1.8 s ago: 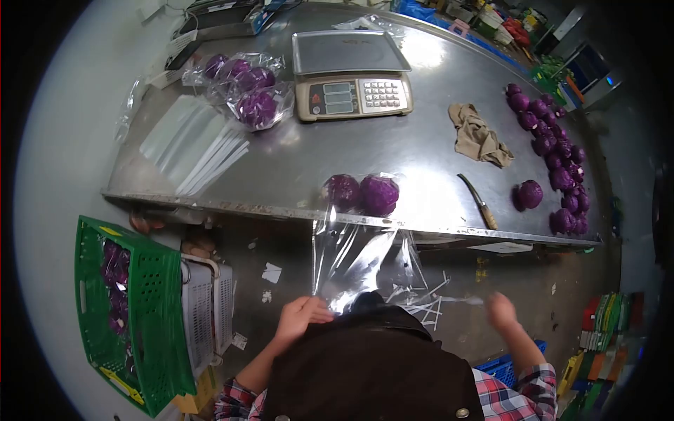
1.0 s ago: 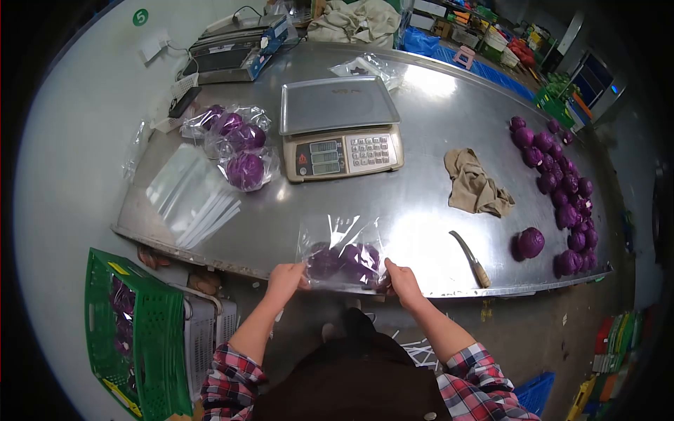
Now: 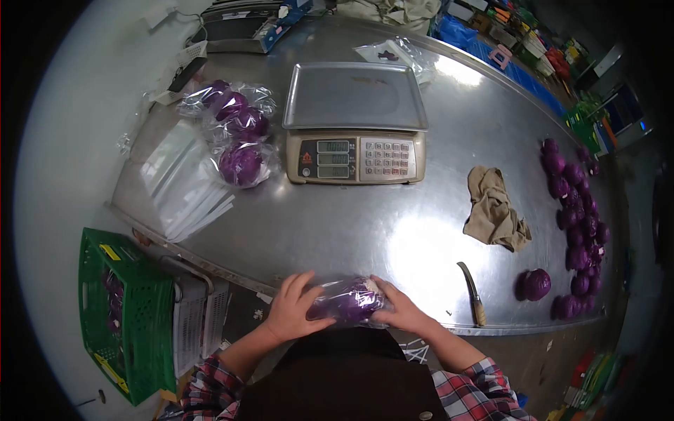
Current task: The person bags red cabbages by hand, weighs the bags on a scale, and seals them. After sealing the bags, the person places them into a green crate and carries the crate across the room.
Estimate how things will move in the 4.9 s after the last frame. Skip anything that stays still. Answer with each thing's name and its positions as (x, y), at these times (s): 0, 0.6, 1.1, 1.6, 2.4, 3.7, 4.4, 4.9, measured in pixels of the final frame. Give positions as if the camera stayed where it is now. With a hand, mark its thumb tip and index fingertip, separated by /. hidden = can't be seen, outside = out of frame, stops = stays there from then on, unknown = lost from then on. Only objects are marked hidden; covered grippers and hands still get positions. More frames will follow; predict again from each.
clear bag of two red cabbages: (345, 301) (337, 288) (186, 277) (92, 342) (105, 312) hidden hidden hidden
left hand: (333, 318)/(322, 291) (307, 281)/(303, 268) (132, 318)/(122, 289) (84, 361)/(88, 353) (82, 313)/(81, 312) unknown
right hand: (368, 316)/(373, 278) (363, 273)/(357, 273) (182, 283)/(175, 312) (147, 314)/(154, 326) (182, 314)/(189, 320) unknown

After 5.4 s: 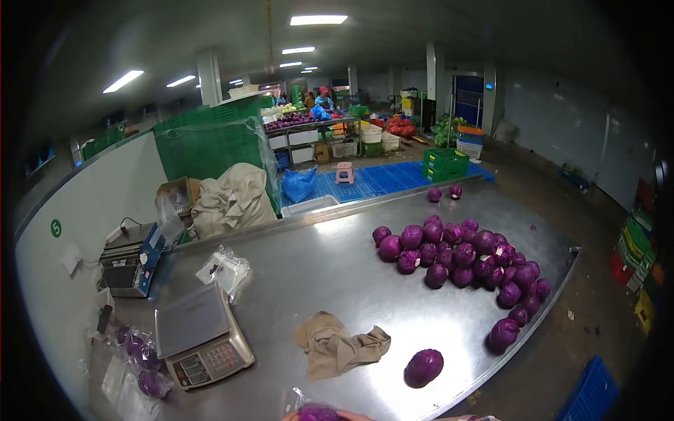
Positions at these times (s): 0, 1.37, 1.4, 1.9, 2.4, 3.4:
clear plastic bag: (305, 406) hidden hidden hidden (322, 369) (283, 382)
red cabbage: (318, 414) hidden hidden hidden (321, 370) (291, 384)
red cabbage: (509, 295) (509, 295) (509, 295) (484, 311) (458, 326) (499, 302)

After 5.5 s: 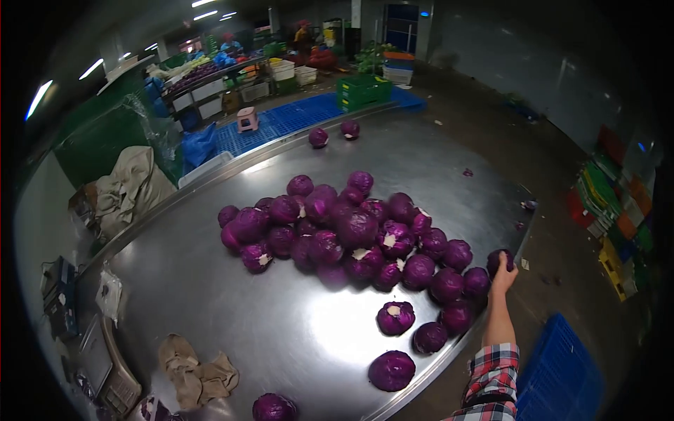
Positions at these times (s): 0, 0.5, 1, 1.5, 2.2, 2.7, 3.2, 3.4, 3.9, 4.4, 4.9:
red cabbage: hidden (490, 264) outside outside outside outside outside outside outside outside outside

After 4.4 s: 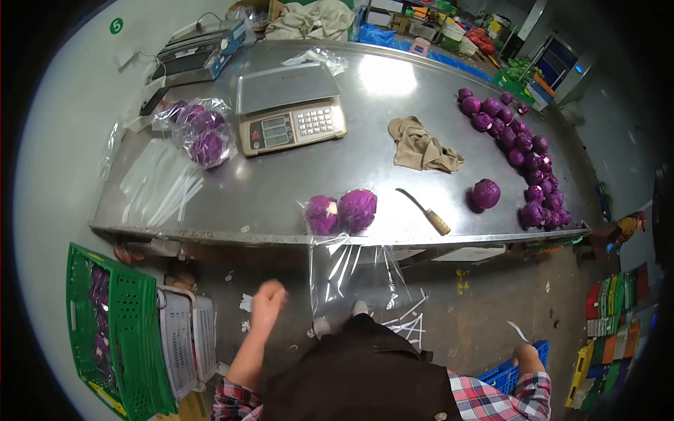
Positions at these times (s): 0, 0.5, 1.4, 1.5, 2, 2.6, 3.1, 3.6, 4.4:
clear plastic bag: (350, 247) (354, 228) (344, 208) (347, 213) (350, 218) (204, 219) (103, 306) hidden hidden
red cabbage: (322, 215) (324, 207) (317, 210) (320, 215) (328, 222) (190, 228) (103, 326) hidden hidden
red cabbage: (357, 209) (357, 196) (362, 206) (359, 210) (363, 214) (220, 215) (100, 298) hidden hidden
left hand: (290, 293)/(287, 286) (326, 248)/(323, 228) (375, 200)/(365, 189) (365, 203)/(343, 197) (340, 198)/(337, 195) (158, 235)/(168, 221) (85, 324)/(94, 325) (127, 204)/(126, 201) (176, 191)/(171, 190)
right hand: (513, 349)/(516, 341) (394, 232)/(385, 202) (385, 207)/(383, 222) (394, 207)/(390, 218) (376, 205)/(365, 191) (230, 180)/(217, 211) (214, 215)/(215, 231) (252, 227)/(253, 239) (331, 238)/(327, 248)

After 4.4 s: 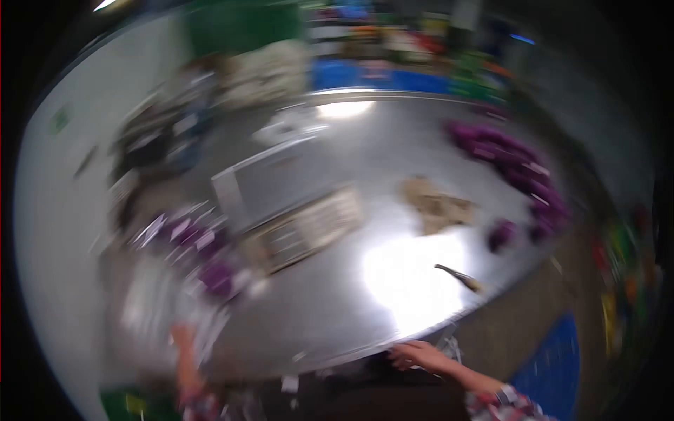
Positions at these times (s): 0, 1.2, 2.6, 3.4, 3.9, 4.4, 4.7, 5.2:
red cabbage: hidden hidden hidden (570, 178) (575, 169) (563, 166) (565, 171) (560, 173)
red cabbage: hidden (565, 211) (565, 211) (565, 208) (575, 194) (588, 169) (584, 161) (556, 193)

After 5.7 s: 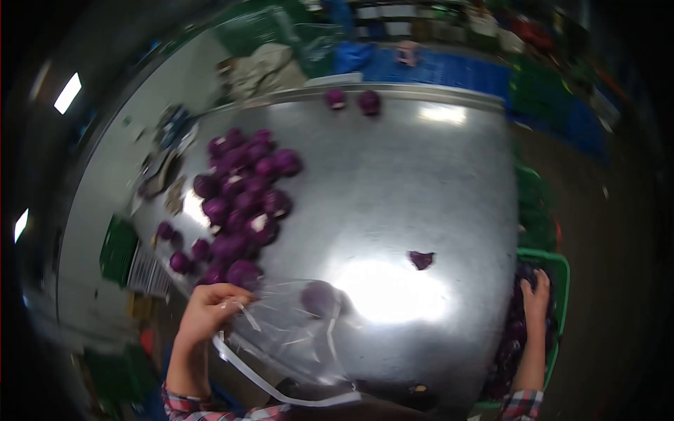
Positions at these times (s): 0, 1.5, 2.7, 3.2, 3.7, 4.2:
clear plastic bag: (290, 337) (134, 304) (105, 225) (127, 221) (137, 234) (132, 232)
red cabbage: (319, 299) (132, 300) (106, 231) (129, 208) (140, 217) (134, 218)
red cabbage: (527, 280) (111, 291) (102, 236) (114, 209) (124, 216) (119, 218)
left hand: (244, 300)/(249, 300) (126, 292)/(132, 294) (100, 219)/(103, 218) (123, 232)/(127, 230) (128, 245)/(129, 247) (128, 248)/(129, 249)
right hand: (522, 285)/(533, 272) (130, 282)/(139, 289) (106, 212)/(103, 212) (125, 236)/(124, 234) (134, 252)/(134, 256) (122, 247)/(123, 246)

